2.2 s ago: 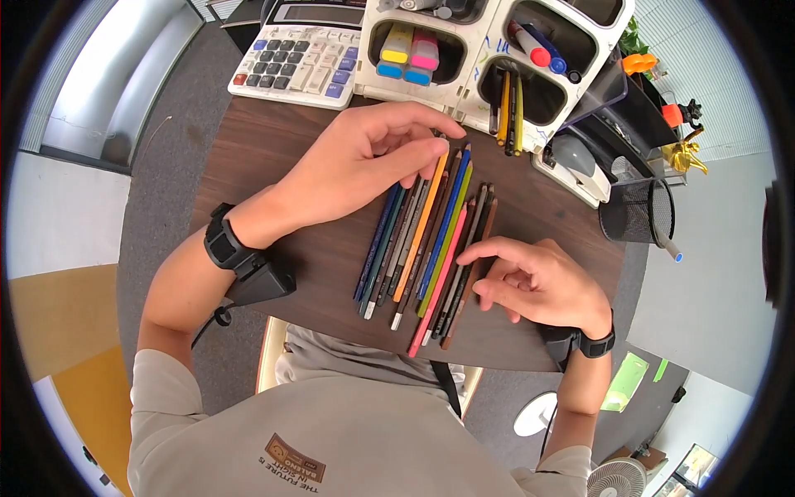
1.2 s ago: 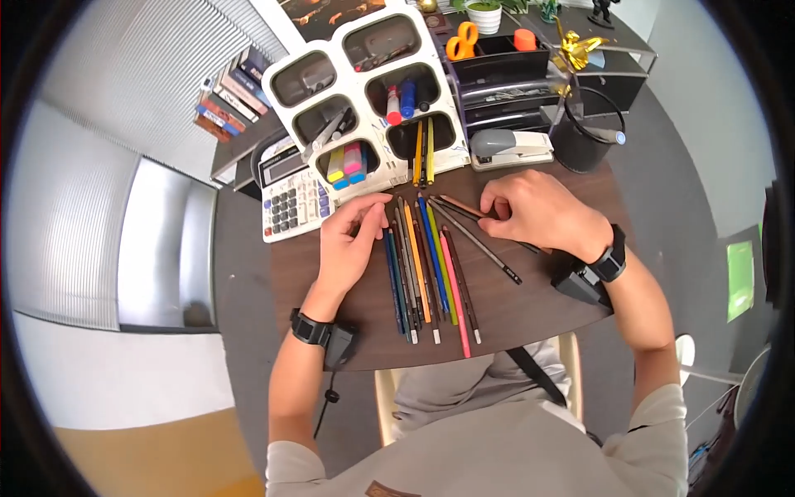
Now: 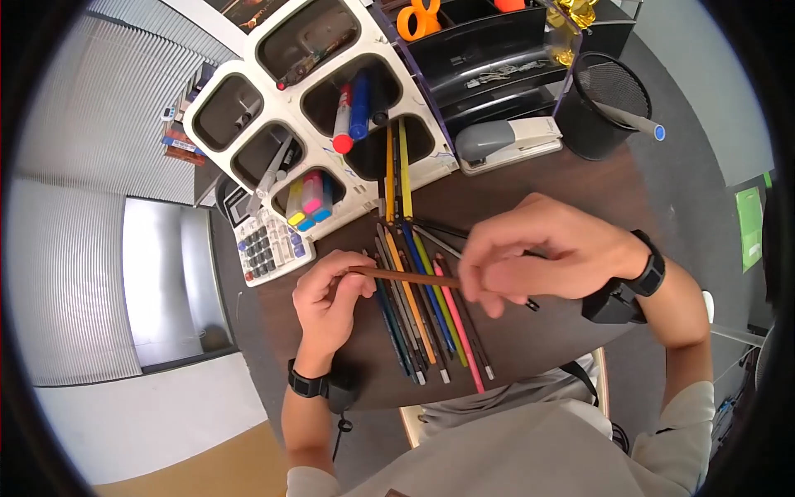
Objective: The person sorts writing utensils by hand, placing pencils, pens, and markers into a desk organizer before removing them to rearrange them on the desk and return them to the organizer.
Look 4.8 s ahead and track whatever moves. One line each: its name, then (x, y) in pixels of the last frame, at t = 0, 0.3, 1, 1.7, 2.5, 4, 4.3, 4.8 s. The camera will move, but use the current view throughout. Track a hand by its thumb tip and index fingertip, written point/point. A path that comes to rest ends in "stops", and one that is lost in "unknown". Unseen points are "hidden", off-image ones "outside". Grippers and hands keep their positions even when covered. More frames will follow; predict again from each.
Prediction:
reddish-brown pencil: (429, 280) (444, 283) (427, 157) (411, 172) stops
black pencil: (457, 232) (457, 232) (457, 232) (457, 232) (467, 239) (414, 298) (460, 231) (435, 172)
left hand: (362, 272)/(368, 259) (354, 266)/(358, 239) (352, 258)/(356, 233) (363, 262)/(366, 232) (364, 261)/(371, 240) (304, 295)/(342, 268) (303, 284)/(340, 231) (316, 285)/(353, 244)
right hand: (484, 293)/(472, 296) (531, 334)/(488, 318) (472, 239)/(430, 190) (477, 244)/(415, 203) (495, 243)/(486, 228) (510, 333)/(468, 318) (513, 308)/(489, 295) (478, 236)/(432, 190)

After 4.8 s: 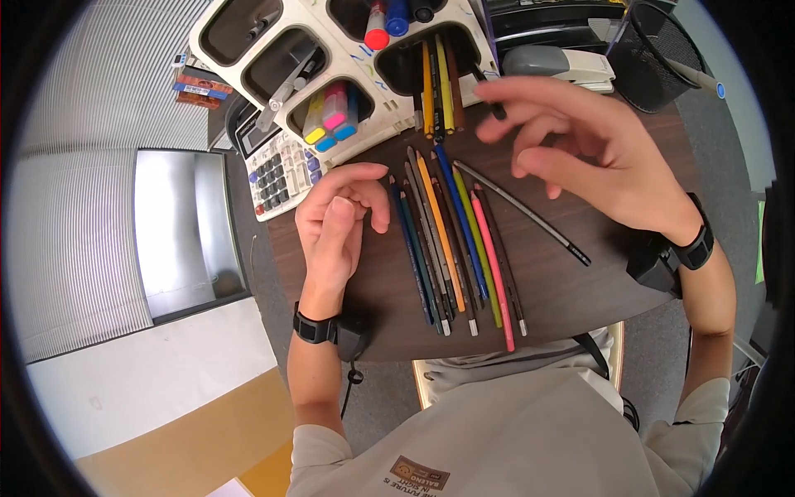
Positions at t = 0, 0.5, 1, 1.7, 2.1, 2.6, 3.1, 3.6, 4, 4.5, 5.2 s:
gray pencil with black end: (525, 211) (525, 211) (522, 206) (493, 227) (452, 211) (430, 191) (456, 84) (453, 95) (453, 95) (453, 95) hidden
dark brown pencil with white end: (504, 260) (504, 260) (504, 260) (504, 260) (504, 260) (504, 260) (504, 260) (504, 260) (504, 260) (504, 260) (511, 194)
left hand: (335, 207)/(380, 165) (338, 206)/(385, 174) (340, 204)/(390, 182) (462, 259)/(470, 202) (416, 212)/(418, 191) (385, 188)/(388, 139) (395, 191)/(402, 150) (394, 193)/(409, 159) (394, 190)/(412, 164) (395, 188)/(416, 172) (393, 187)/(416, 176)
right hand: (532, 161)/(482, 100) (526, 186)/(472, 134) (533, 214)/(513, 189) (516, 238)/(495, 219) (513, 254)/(486, 233) (533, 275)/(499, 267) (541, 134)/(509, 129) (525, 149)/(470, 102) (528, 151)/(479, 113) (511, 260)/(487, 244) (521, 200)/(493, 176)

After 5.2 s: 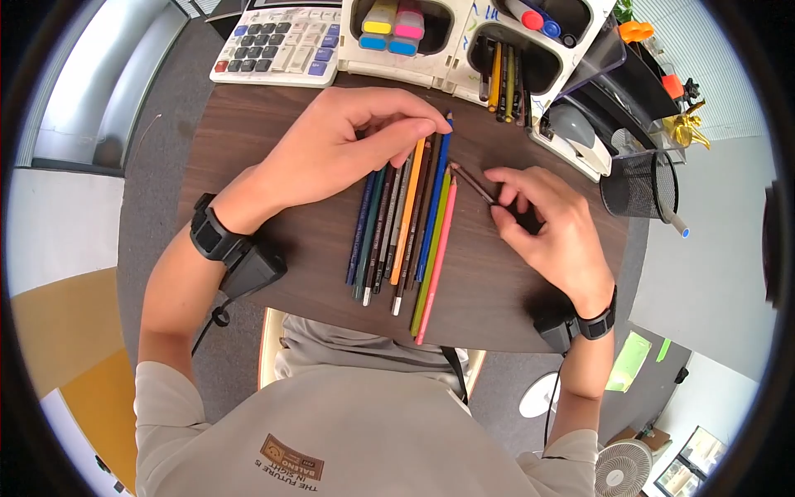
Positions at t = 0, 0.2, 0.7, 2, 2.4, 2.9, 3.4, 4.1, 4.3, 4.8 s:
dark brown pencil with white end: (494, 203) (496, 202) (477, 223) (540, 99) (524, 95) hidden hidden hidden hidden hidden
pink pencil: (439, 261) (439, 261) (439, 261) (439, 261) (439, 261) (439, 262) (489, 218) (465, 205) (463, 204) (466, 171)
left hand: (423, 127)/(442, 133) (424, 134)/(444, 131) (428, 201)/(449, 184) (418, 101)/(443, 104) (419, 101)/(442, 111) (419, 102)/(439, 118) (419, 101)/(438, 123) (426, 178)/(444, 164) (422, 193)/(433, 185) (402, 85)/(416, 98)
right hand: (499, 211)/(494, 179) (504, 211)/(500, 187) (482, 233)/(476, 211) (545, 194)/(560, 124) (508, 234)/(497, 177) (460, 274)/(444, 252) (489, 221)/(488, 195) (487, 224)/(494, 201) (488, 225)/(493, 198) (511, 208)/(505, 184)

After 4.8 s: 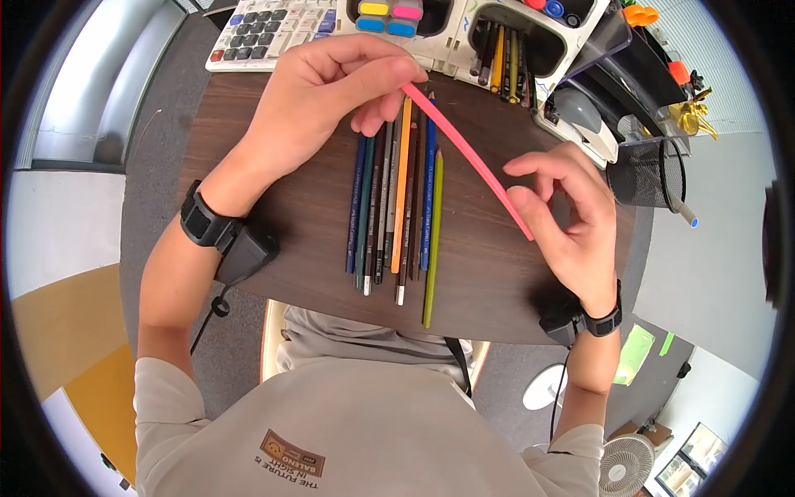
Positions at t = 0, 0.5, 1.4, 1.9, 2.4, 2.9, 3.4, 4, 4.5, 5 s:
pink pencil: (470, 154) (481, 175) (511, 112) (520, 122) (516, 103) (496, 59) stops
bright blue pencil: (430, 184) (430, 184) (430, 184) (430, 184) (430, 184) (430, 184) (430, 184) (438, 195) (475, 180) (469, 184)
lime green pencil: (436, 239) (436, 239) (436, 239) (436, 239) (436, 239) (436, 239) (436, 239) (445, 239) (490, 190) (481, 185)
left hand: (401, 65)/(416, 79) (398, 57)/(421, 65) (440, 170)/(482, 141) (431, 149)/(455, 144) (431, 142)/(455, 144) stops
right hand: (516, 193)/(510, 168) (515, 298)/(496, 231) (528, 227)/(533, 184) (505, 295)/(519, 178) (486, 301)/(516, 128) (481, 253)/(538, 93) (476, 255)/(456, 212) (461, 287)/(441, 256) (496, 215)/(478, 158) (495, 215)/(506, 197)

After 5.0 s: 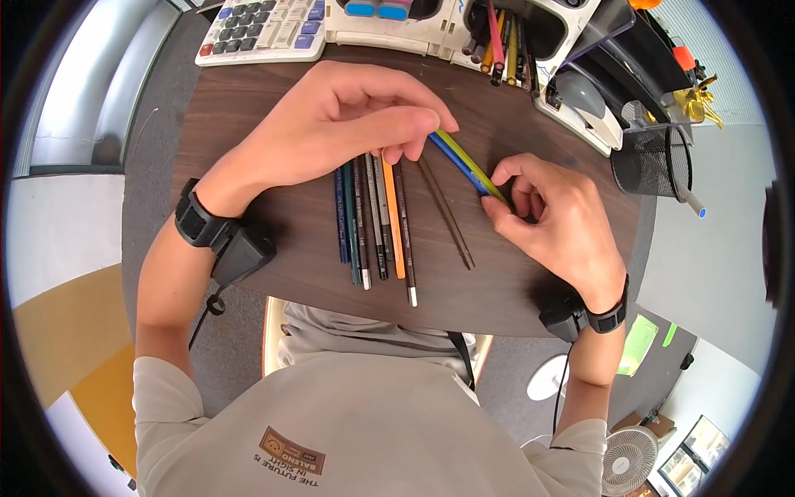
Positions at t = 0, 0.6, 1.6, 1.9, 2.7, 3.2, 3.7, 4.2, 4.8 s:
bright blue pencil: (467, 171) (466, 157) (435, 88) (425, 88) (596, 121) (558, 67) (547, 59) (530, 57) (530, 57)
left hand: (428, 123)/(448, 135) (422, 122)/(446, 134) (383, 49)/(379, 106) (373, 40)/(366, 104) (395, 54)/(393, 116) (400, 59)/(393, 118) stops
right hand: (496, 204)/(506, 186) (500, 190)/(505, 178) (512, 179)/(505, 146) (514, 184)/(498, 147) (671, 270)/(629, 178) (564, 147)/(578, 72) (545, 162)/(564, 67) (543, 164)/(541, 91) (497, 192)/(494, 161)

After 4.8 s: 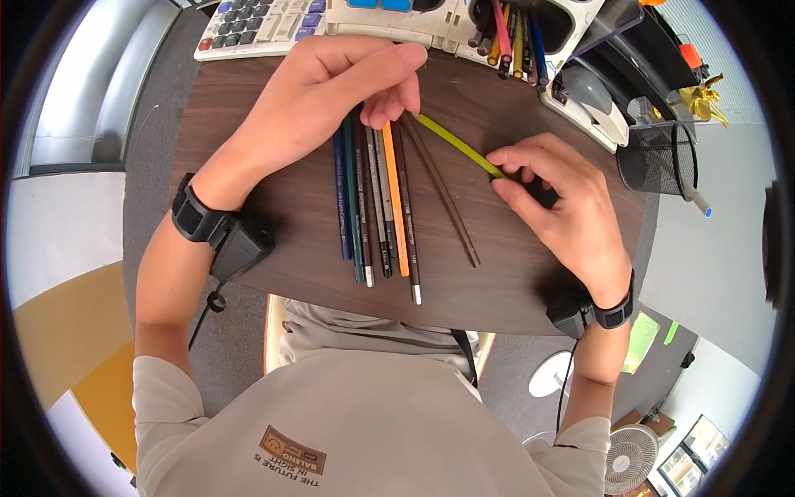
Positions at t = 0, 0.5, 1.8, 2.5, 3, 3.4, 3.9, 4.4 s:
lime green pencil: (484, 164) (485, 155) (475, 143) (545, 64) (602, 90) (545, 47) (555, 54) (553, 47)
right hand: (503, 187)/(500, 155) (504, 185)/(501, 163) (498, 192)/(495, 142) (651, 149)/(598, 98) (703, 175)/(623, 93) (593, 147)/(598, 76) (598, 145)/(587, 118) (579, 141)/(572, 105)

